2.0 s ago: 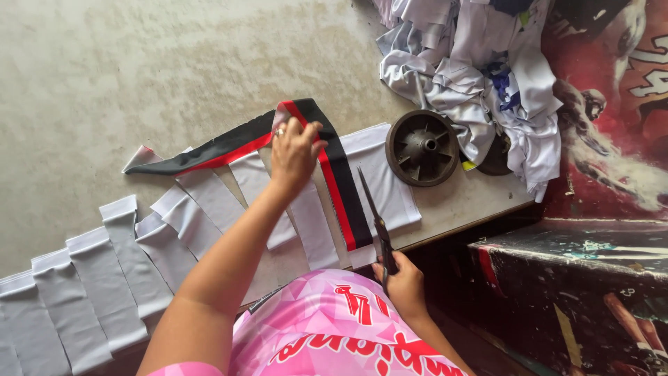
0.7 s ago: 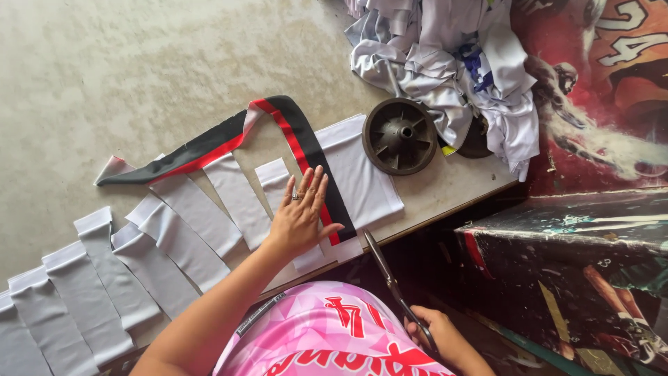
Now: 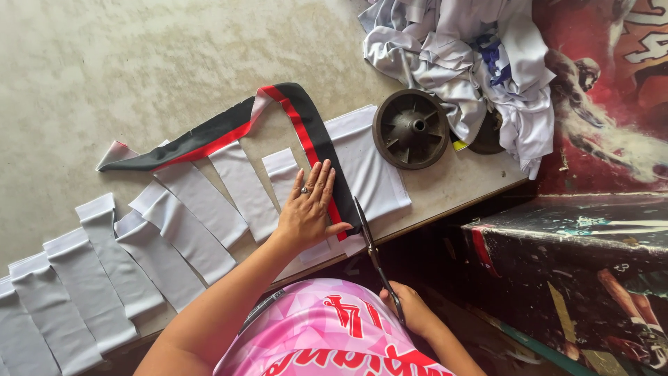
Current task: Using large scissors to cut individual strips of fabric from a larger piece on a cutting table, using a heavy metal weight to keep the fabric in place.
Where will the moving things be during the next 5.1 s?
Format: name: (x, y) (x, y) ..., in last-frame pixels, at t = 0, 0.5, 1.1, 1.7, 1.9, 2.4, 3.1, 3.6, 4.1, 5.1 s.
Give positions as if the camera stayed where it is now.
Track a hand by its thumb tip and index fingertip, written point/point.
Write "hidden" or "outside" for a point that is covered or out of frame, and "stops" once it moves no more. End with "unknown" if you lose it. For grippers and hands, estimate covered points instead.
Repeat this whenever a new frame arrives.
large black scissors: (373, 252) (373, 252) (369, 240) (362, 220) (361, 216) (360, 211) (354, 195) (350, 182) (350, 182) (386, 211)
left hand: (354, 227)/(333, 171) (354, 225)/(333, 171) (353, 227)/(333, 171) (353, 228)/(333, 171) (353, 228)/(333, 171) (353, 230)/(334, 170) (347, 199)/(324, 146) (347, 200)/(324, 145) (345, 203)/(323, 147) (346, 211)/(343, 169)
right hand: (381, 288)/(386, 304) (381, 293)/(402, 306) (370, 276)/(394, 295) (363, 259)/(390, 279) (367, 256)/(382, 278) (361, 242)/(377, 266) (354, 226)/(370, 249) (351, 210)/(364, 237) (347, 211)/(365, 236) (398, 254)/(401, 263)

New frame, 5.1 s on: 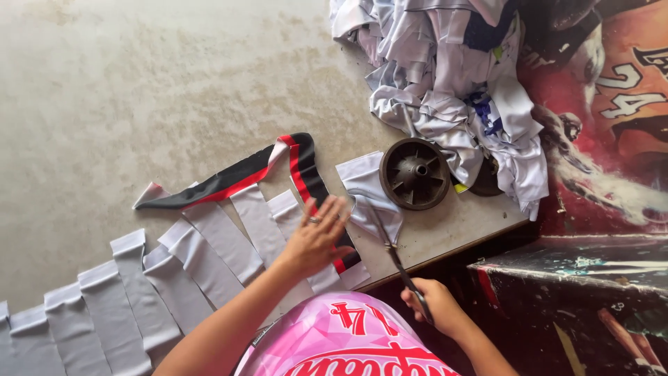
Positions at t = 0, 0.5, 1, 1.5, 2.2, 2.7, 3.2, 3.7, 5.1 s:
large black scissors: (392, 251) (428, 255) (414, 219) (424, 140) (423, 137) (413, 115) (367, 207) (404, 231) (398, 231)
black and red fabric band: (299, 146) (301, 147) (301, 147) (301, 147) (301, 147) (303, 158) (318, 137) (347, 158) (336, 142)
wide folded white fabric piece: (368, 198) (376, 202) (382, 208) (384, 210) (391, 201) stops
narrow white fabric strip: (355, 275) (347, 253) (339, 231) (332, 210) stops
left hand: (354, 251)/(351, 211) (395, 270)/(392, 236) (383, 275)/(388, 265) (377, 218)/(381, 186) (392, 224)/(385, 182) (306, 150)/(301, 147) (314, 128)/(312, 124) (349, 154)/(348, 144) (337, 162)/(351, 152)
right hand: (404, 294)/(407, 303) (432, 294)/(436, 310) (417, 251)/(414, 244) (413, 176)/(433, 173) (417, 167)/(431, 162) (387, 161)/(395, 159) (359, 253)/(366, 246) (394, 272)/(404, 267) (391, 270)/(404, 263)

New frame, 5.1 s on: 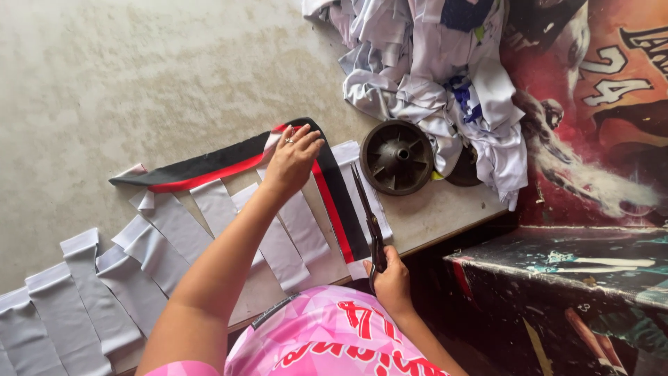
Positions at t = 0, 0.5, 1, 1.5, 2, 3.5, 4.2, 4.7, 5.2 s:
large black scissors: (373, 223) (397, 261) (391, 290) (377, 273) (378, 276) (370, 244) (363, 231) (358, 218) (358, 216)
left hand: (307, 152)/(322, 141) (360, 250)/(343, 198) (361, 250)/(344, 198) unknown
right hand: (365, 264)/(378, 257) (386, 306)/(408, 309) (409, 337)/(417, 346) (387, 315)/(393, 329) (384, 317)/(404, 331) (374, 282)/(393, 301) (364, 263)/(387, 284) (360, 247)/(374, 268) (361, 247)/(375, 267)

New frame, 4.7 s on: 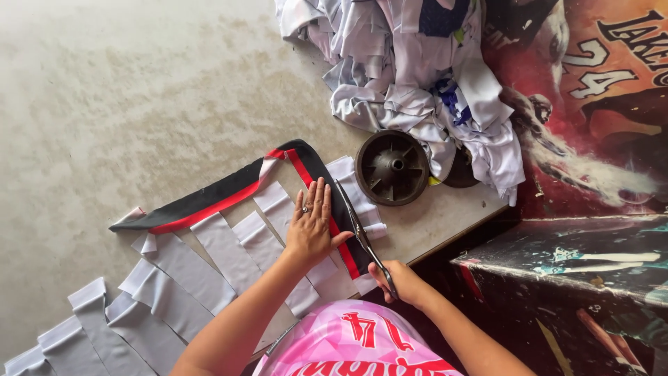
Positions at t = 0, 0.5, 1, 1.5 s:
large black scissors: (360, 233) (360, 230) (357, 219) (353, 212)
right hand: (365, 262)/(382, 281) (367, 262)/(383, 280) (360, 247)/(380, 270) (358, 235)/(372, 260)

